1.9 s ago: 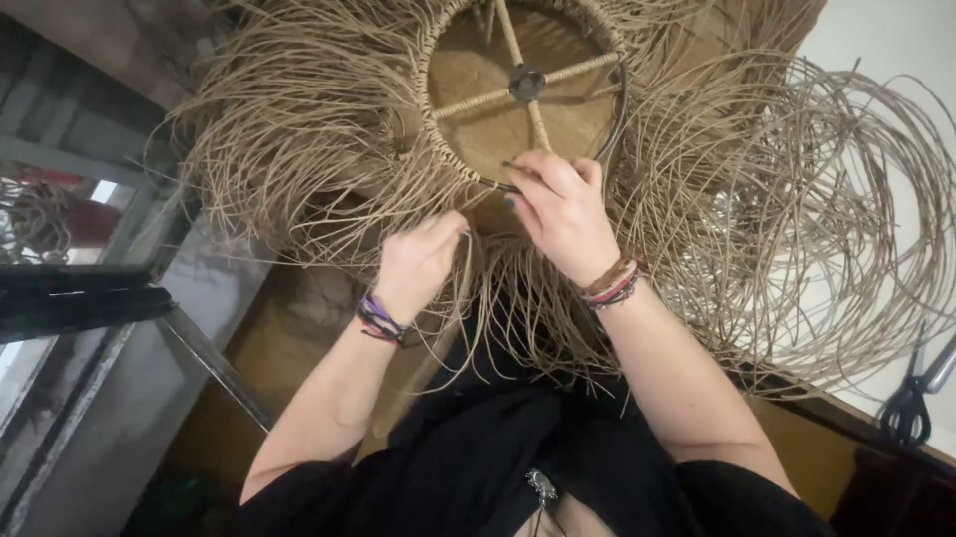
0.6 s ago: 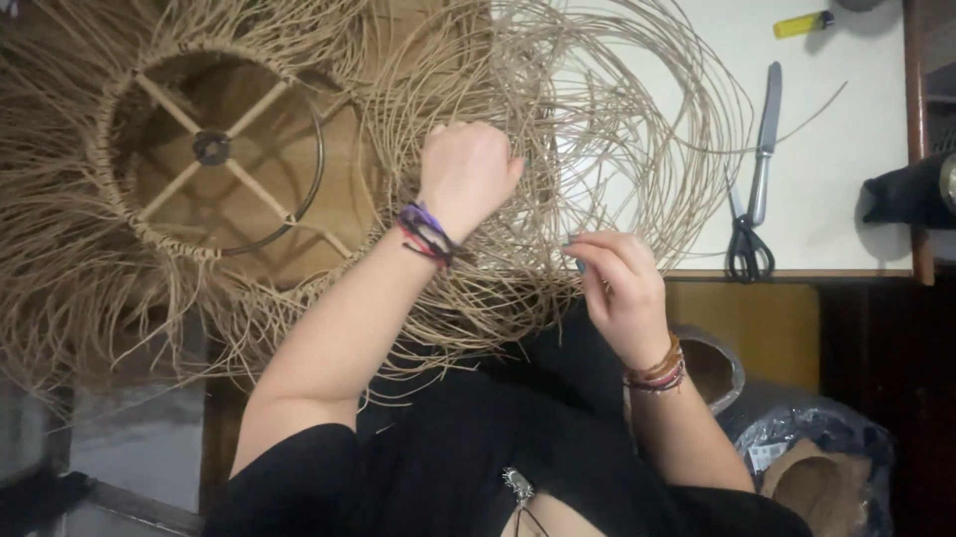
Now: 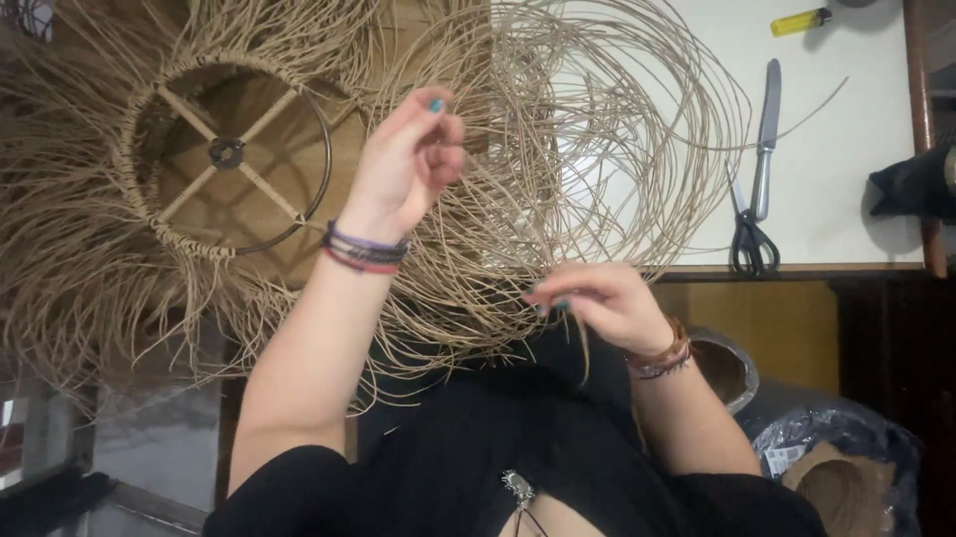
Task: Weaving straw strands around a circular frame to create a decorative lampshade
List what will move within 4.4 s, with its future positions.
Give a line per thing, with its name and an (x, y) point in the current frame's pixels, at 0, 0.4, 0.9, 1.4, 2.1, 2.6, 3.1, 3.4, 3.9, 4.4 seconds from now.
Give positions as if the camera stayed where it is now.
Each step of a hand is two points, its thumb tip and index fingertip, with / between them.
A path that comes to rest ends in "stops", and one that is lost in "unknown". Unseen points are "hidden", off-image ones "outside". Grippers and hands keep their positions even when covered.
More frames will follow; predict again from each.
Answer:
thin straw strand: (515, 239) (487, 264) (541, 238) (531, 269) (542, 272) (535, 311) (507, 362) (501, 353) (460, 317) (474, 354)
left hand: (440, 107)/(453, 101) (450, 274)/(465, 282) (485, 287)/(519, 259) (413, 110)/(438, 108) (547, 320)/(568, 332) (401, 234)/(437, 256) (460, 288)/(509, 263) (480, 310)/(531, 298) (314, 266)/(354, 260) (468, 386)/(456, 313)
right hand: (561, 298)/(536, 292) (570, 223)/(532, 241) (557, 199)/(529, 214) (617, 318)/(589, 334) (570, 218)/(552, 236) (578, 316)/(572, 318) (519, 323)/(499, 328) (517, 327)/(496, 335) (592, 347)/(575, 341) (479, 347)/(479, 345)

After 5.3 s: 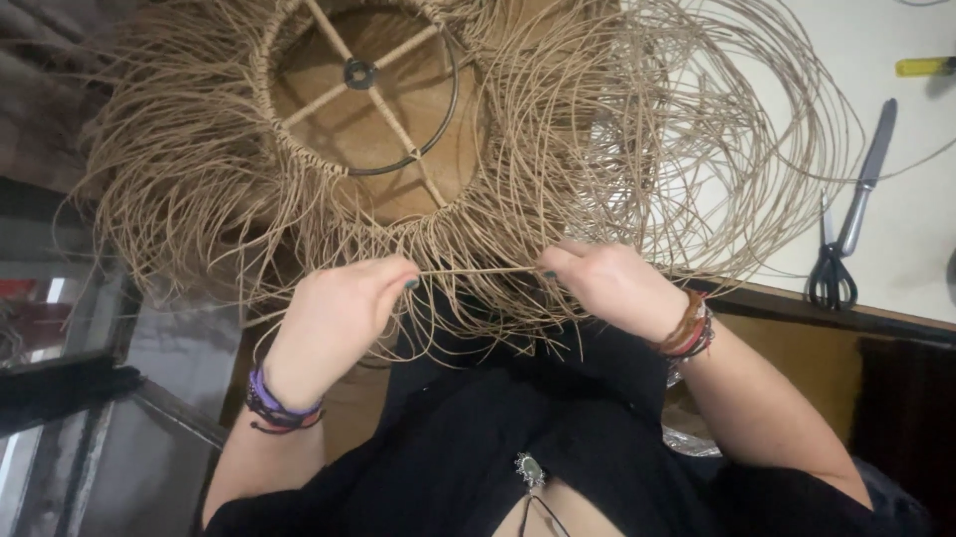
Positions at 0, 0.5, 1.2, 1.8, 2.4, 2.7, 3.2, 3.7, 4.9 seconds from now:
thin straw strand: (475, 272) (415, 285) (382, 183) (406, 218) (402, 171) (368, 208) (393, 182) (410, 197) (362, 253)
left hand: (406, 278)/(412, 283) (344, 295)/(355, 308) (378, 217)/(376, 172) (403, 246)/(406, 248) (400, 156)/(405, 145) (208, 150)/(263, 106) (411, 208)/(398, 158) (397, 191)/(418, 156) (280, 255)/(283, 250)
right hand: (558, 266)/(541, 262) (511, 266)/(494, 267) (390, 154)/(396, 153) (433, 223)/(405, 212) (429, 197)/(420, 190) (429, 207)/(413, 206) (428, 199)/(418, 199) (436, 199)/(419, 192) (420, 206)/(412, 214)

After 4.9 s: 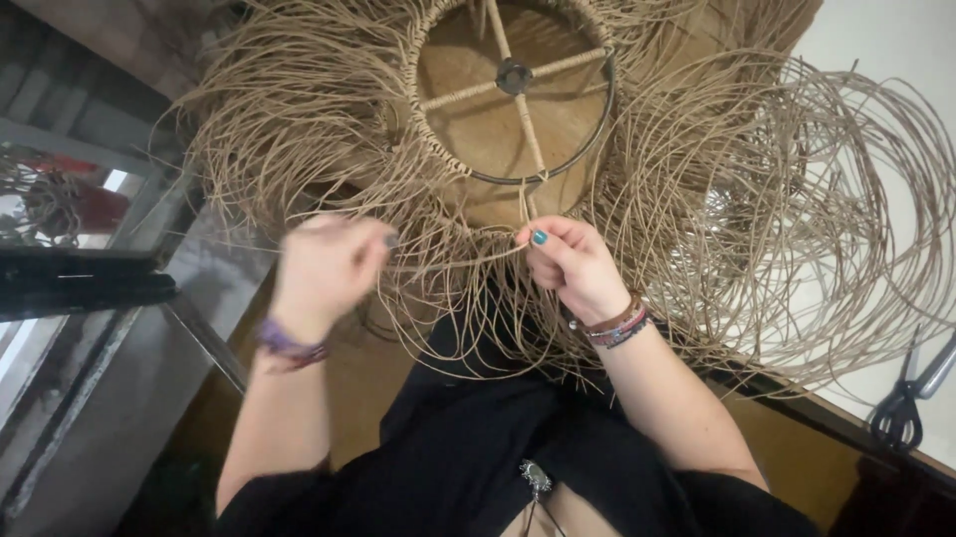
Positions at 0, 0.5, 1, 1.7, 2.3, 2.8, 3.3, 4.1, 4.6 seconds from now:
thin straw strand: (463, 263) (500, 228) (500, 182) (487, 166) (460, 226) (426, 220) hidden hidden hidden
left hand: (385, 242)/(387, 237) (523, 231)/(529, 218) (489, 113)/(497, 125) (461, 91)/(475, 115) (447, 214)/(458, 242) (396, 236)/(431, 230) (455, 257)/(482, 259) (696, 232)/(671, 233) (729, 186)/(737, 187)
right hand: (535, 233)/(523, 238) (518, 230)/(511, 236) (523, 226)/(524, 224) (512, 233)/(514, 247) (514, 235)/(508, 229) (478, 183)/(485, 177) (557, 267)/(552, 229) (831, 305)/(824, 285) (782, 328)/(775, 304)

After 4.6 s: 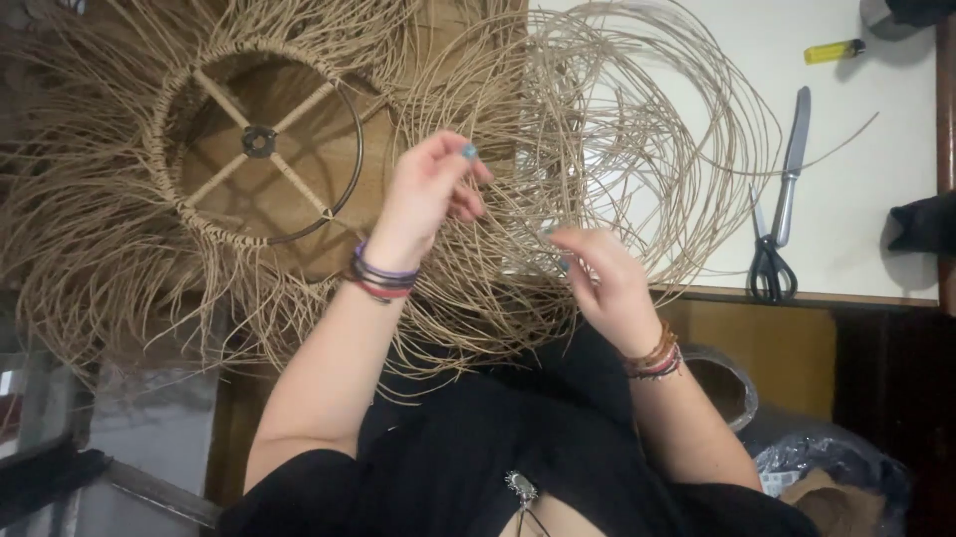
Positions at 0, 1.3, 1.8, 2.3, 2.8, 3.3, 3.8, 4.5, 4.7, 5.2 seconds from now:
thin straw strand: (515, 209) (516, 264) (519, 235) (554, 120) (560, 118) (522, 59) (430, 211) (522, 338) (477, 309) (467, 277)
left hand: (465, 154)/(474, 151) (443, 257)/(454, 261) (414, 225)/(405, 170) (497, 52)/(495, 56) outside (453, 64)/(468, 41) (351, 136)/(360, 94) (443, 420)/(467, 409) (439, 299)/(480, 256) (432, 254)/(455, 268)
right hand: (568, 255)/(546, 239) (580, 229)/(573, 225) (630, 237)/(599, 212) (622, 188)/(608, 183) (602, 257)/(592, 236) (587, 235)/(572, 212) (501, 303)/(481, 299) (535, 185)/(516, 196) (473, 306)/(477, 335) (489, 315)/(480, 269)

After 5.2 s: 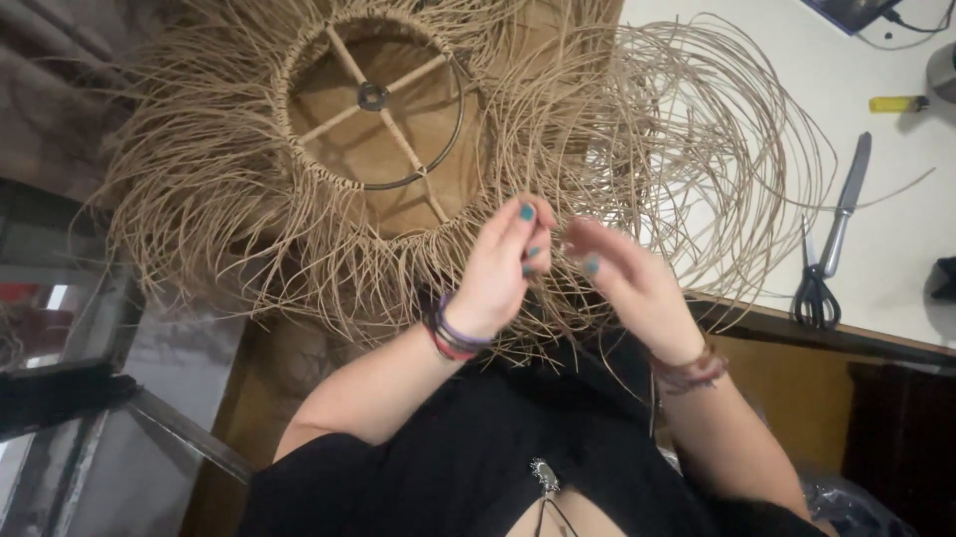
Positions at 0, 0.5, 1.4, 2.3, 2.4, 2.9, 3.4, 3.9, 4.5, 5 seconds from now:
thin straw strand: (559, 231) (565, 257) (531, 267) (497, 282) (534, 295) (536, 289) (480, 275) (435, 280) (391, 192) (418, 228)
left hand: (528, 207)/(549, 221) (559, 283)/(585, 290) (515, 227)/(542, 235) (442, 242)/(424, 188) (541, 319)/(515, 226) (457, 289)/(480, 281) (375, 262)/(389, 262) (334, 305)/(354, 300) (392, 235)/(385, 191) (428, 250)/(421, 256)
right hand: (579, 265)/(569, 228) (578, 213)/(558, 217) (530, 265)/(507, 280) (578, 301)/(568, 300) (559, 305)/(552, 307) (629, 303)/(634, 323) (591, 299)/(597, 314) (561, 273)/(551, 268) (401, 167)/(396, 161) (435, 219)/(411, 216)

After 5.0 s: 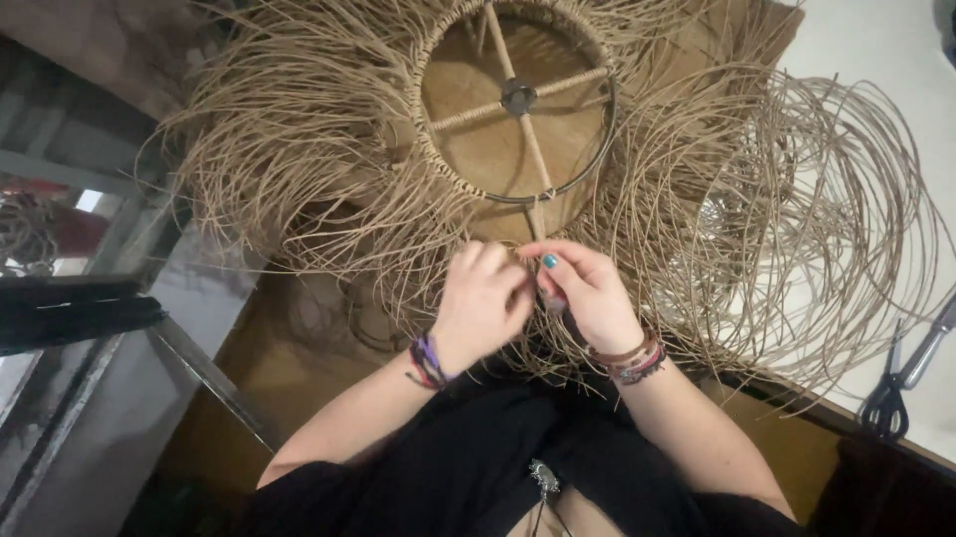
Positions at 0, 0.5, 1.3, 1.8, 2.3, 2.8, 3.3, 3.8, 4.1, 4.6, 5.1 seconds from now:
thin straw strand: (526, 261) (548, 217) (482, 272) (518, 233) (516, 199) (487, 247) (487, 232) (403, 241) (427, 228) hidden hidden
left hand: (529, 285)/(518, 289) (552, 188)/(549, 189) (402, 287)/(412, 271) (528, 262)/(531, 231) (510, 137)/(512, 149) (478, 205)/(511, 191) (468, 246)/(482, 272) (351, 267)/(391, 254) (470, 247)/(407, 174) (382, 235)/(397, 197) (574, 307)/(602, 284)
right hand: (551, 258)/(524, 248) (560, 232)/(565, 217) (528, 246)/(518, 250) (524, 248)/(510, 252) (533, 246)/(533, 248) (510, 270)/(495, 274) (512, 210)/(502, 182) (483, 201)/(505, 202) (484, 203)/(495, 197) (483, 197)/(493, 193) (631, 314)/(618, 276)

